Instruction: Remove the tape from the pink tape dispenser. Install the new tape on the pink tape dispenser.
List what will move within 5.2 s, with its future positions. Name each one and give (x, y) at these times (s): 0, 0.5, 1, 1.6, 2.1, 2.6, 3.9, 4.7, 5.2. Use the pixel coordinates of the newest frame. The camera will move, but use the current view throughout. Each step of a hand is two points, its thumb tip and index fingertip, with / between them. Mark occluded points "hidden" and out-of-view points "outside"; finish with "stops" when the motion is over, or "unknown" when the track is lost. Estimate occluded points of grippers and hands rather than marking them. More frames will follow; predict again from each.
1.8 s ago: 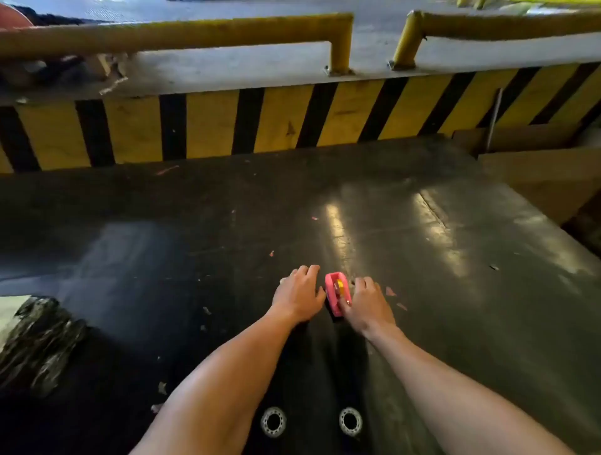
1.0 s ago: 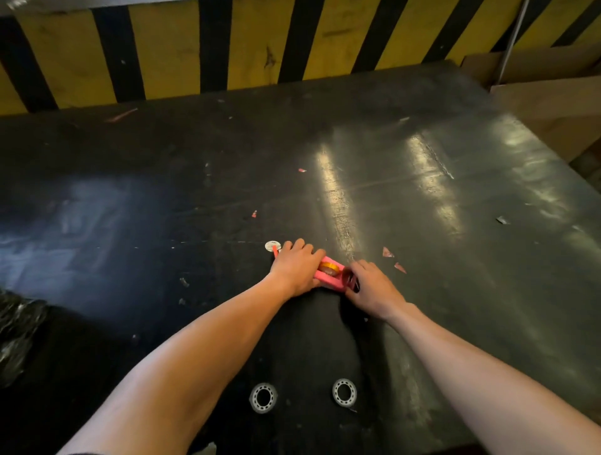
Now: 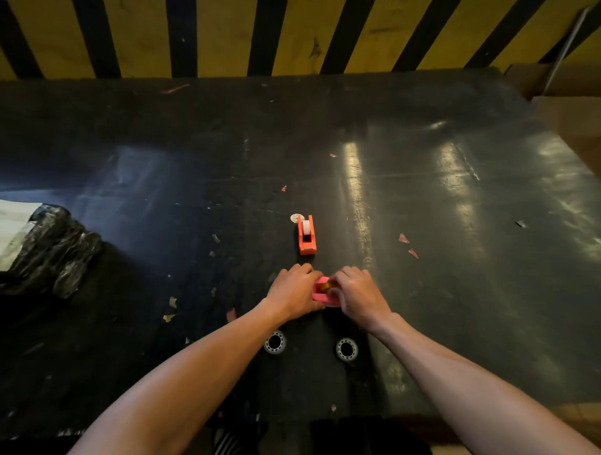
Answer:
pink tape dispenser: (326, 294) (315, 281) (310, 282) (310, 282) (310, 282) (310, 282) (307, 281) (301, 285) (305, 285)
yellow tape roll: (325, 286) (339, 273) (331, 291) (375, 317) stops
clear tape roll: (347, 350) (347, 350) (347, 350) (347, 350) (344, 349) (326, 312) (327, 282) (302, 279) (304, 279)
small clear tape spindle: hidden (337, 275) (331, 295) (312, 298) (310, 302) (321, 314) (325, 283) hidden hidden
left hand: (327, 302)/(322, 272) (312, 290)/(304, 248) (330, 303)/(331, 286) (315, 301)/(311, 294) (312, 306)/(310, 292) (324, 317)/(322, 304) (300, 290)/(288, 252) (296, 293)/(298, 266) (296, 294)/(297, 261)
right hand: (333, 290)/(331, 283) (339, 274)/(341, 273) (338, 290)/(336, 294) (373, 330)/(376, 321) (337, 356)/(332, 333) (328, 315)/(325, 304) (325, 288)/(326, 276) (305, 281)/(305, 275) (307, 274)/(304, 271)

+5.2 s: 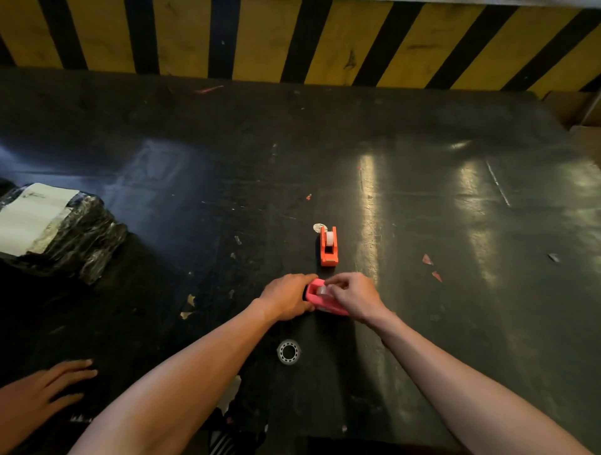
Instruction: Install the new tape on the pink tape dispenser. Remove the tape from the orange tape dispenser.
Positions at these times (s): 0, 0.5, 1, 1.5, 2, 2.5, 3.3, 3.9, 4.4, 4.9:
pink tape dispenser: (324, 297) (319, 296) (321, 298) (331, 301) (332, 302) (331, 301) (370, 266) (372, 252) stops
orange tape dispenser: (329, 247) (329, 247) (329, 247) (329, 247) (329, 247) (329, 247) (329, 247) (329, 247) (314, 276) (340, 343)
clear tape roll: (324, 292) (321, 291) (322, 292) (327, 294) (327, 294) (327, 294) (373, 262) (374, 245) stops
white tape roll: (330, 238) (330, 238) (330, 238) (330, 238) (330, 238) (330, 238) (330, 238) (330, 238) (312, 269) (333, 338)
left hand: (314, 305)/(317, 271) (322, 299)/(326, 276) (327, 296)/(330, 288) (326, 298)/(327, 286) (325, 298)/(326, 288) (324, 299)/(325, 277) (285, 299)/(274, 271) (281, 298)/(274, 271) (282, 306)/(276, 269) (325, 351)/(330, 324)
right hand: (328, 286)/(324, 283) (324, 285)/(328, 282) (326, 291)/(330, 288) (360, 308)/(361, 304) (350, 308)/(352, 307) (351, 311)/(351, 297) (356, 284)/(383, 273) (330, 258)/(354, 242) (317, 294)/(323, 281) (340, 353)/(339, 324)

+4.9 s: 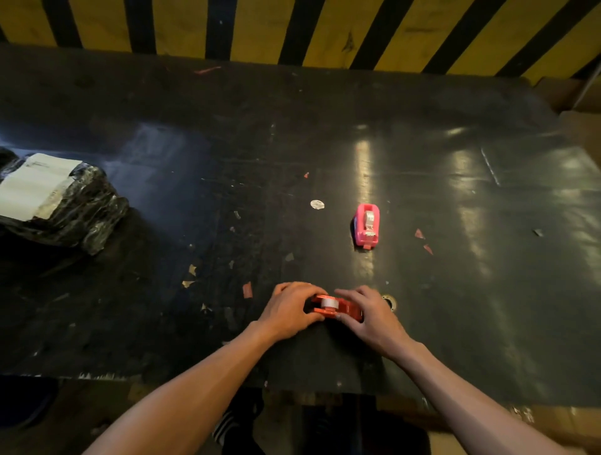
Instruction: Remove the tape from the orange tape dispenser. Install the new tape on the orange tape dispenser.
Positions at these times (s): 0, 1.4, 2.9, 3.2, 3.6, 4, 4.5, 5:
orange tape dispenser: (336, 308) (330, 288) (367, 307) (369, 306) (367, 302) (355, 304) (333, 306) (333, 309)
orange dispenser side piece: hidden (333, 294) hidden (376, 361) stops
clear tape roll: (287, 316) (287, 316) (287, 316) (287, 316) (288, 317) (287, 305) (323, 287) (331, 294)
white tape roll: (330, 303) (334, 276) (341, 298) (339, 342) stops
left hand: (322, 315)/(326, 291) (326, 279)/(322, 268) (346, 298)/(340, 285) (342, 345)/(348, 323) (288, 324)/(295, 284) (296, 314)/(291, 288) (325, 296)/(322, 273) (331, 308)/(333, 281)
right hand: (336, 315)/(335, 290) (335, 275)/(342, 260) (370, 295)/(371, 286) (374, 292)/(375, 284) (371, 288)/(372, 281) (359, 289)/(360, 281) (336, 290)/(333, 280) (337, 295)/(335, 280)

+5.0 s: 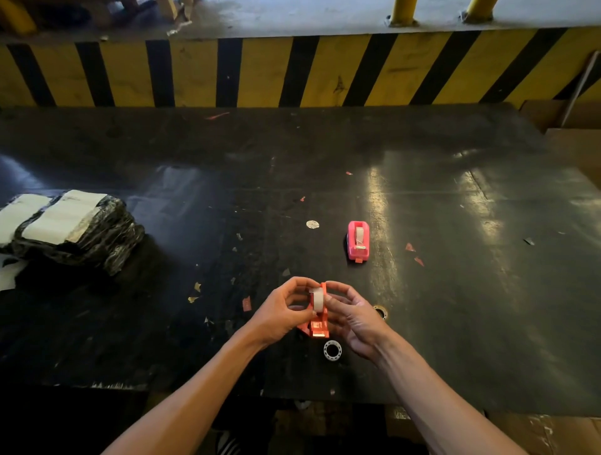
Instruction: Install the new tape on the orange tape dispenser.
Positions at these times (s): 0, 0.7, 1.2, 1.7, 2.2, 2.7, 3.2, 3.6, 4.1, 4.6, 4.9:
orange tape dispenser: (320, 314) (331, 318) (351, 316) (339, 321) (305, 321) (271, 321) (264, 327) (244, 325) (240, 329) (260, 323) (260, 324)
orange dispenser side piece: (304, 326) (304, 326) (322, 305) (322, 320) (251, 326) hidden hidden hidden hidden hidden hidden
clear tape roll: (317, 299) (333, 298) (354, 299) (339, 305) (303, 307) (257, 307) (246, 321) (235, 321) (241, 320) (246, 320) (247, 320)
left hand: (317, 313)/(319, 287) (319, 300)/(319, 271) (329, 306)/(317, 293) (327, 309)/(330, 305) (294, 311)/(295, 307) (255, 319)/(253, 306) (246, 336)/(250, 307) (249, 331)/(244, 315) (245, 332)/(246, 310) stops
right hand: (323, 300)/(322, 287) (334, 303)/(330, 293) (357, 305)/(353, 292) (343, 308)/(340, 296) (307, 309)/(305, 299) (263, 306)/(263, 302) (250, 310)/(245, 311) (227, 308)/(247, 317) (233, 315)/(239, 319) (281, 309)/(282, 319) (281, 315)/(281, 322)

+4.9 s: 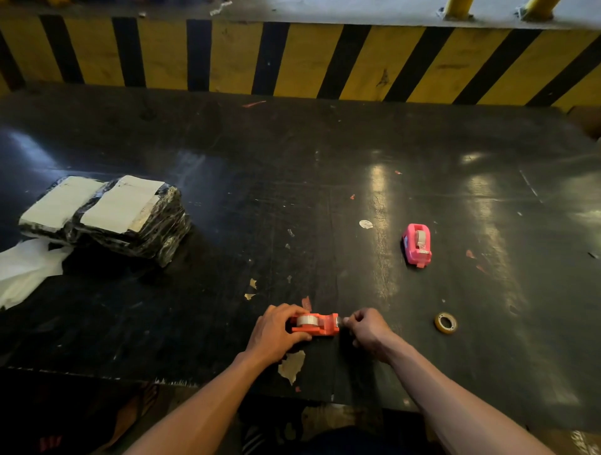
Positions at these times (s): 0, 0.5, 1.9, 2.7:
orange tape dispenser: (317, 325) (316, 324) (381, 239) (381, 239)
yellow tape roll: (446, 323) (446, 323) (446, 323) (343, 247)
clear tape roll: (308, 321) (307, 321) (383, 232) (383, 232)
white tape roll: (402, 359) (402, 359) (402, 359) (301, 246)
left hand: (310, 334)/(307, 308) (309, 332)/(307, 307) (321, 316)/(312, 292) (303, 254)/(301, 239)
right hand: (346, 318)/(348, 326) (335, 324)/(336, 318) (397, 280)/(409, 268) (341, 251)/(337, 242)

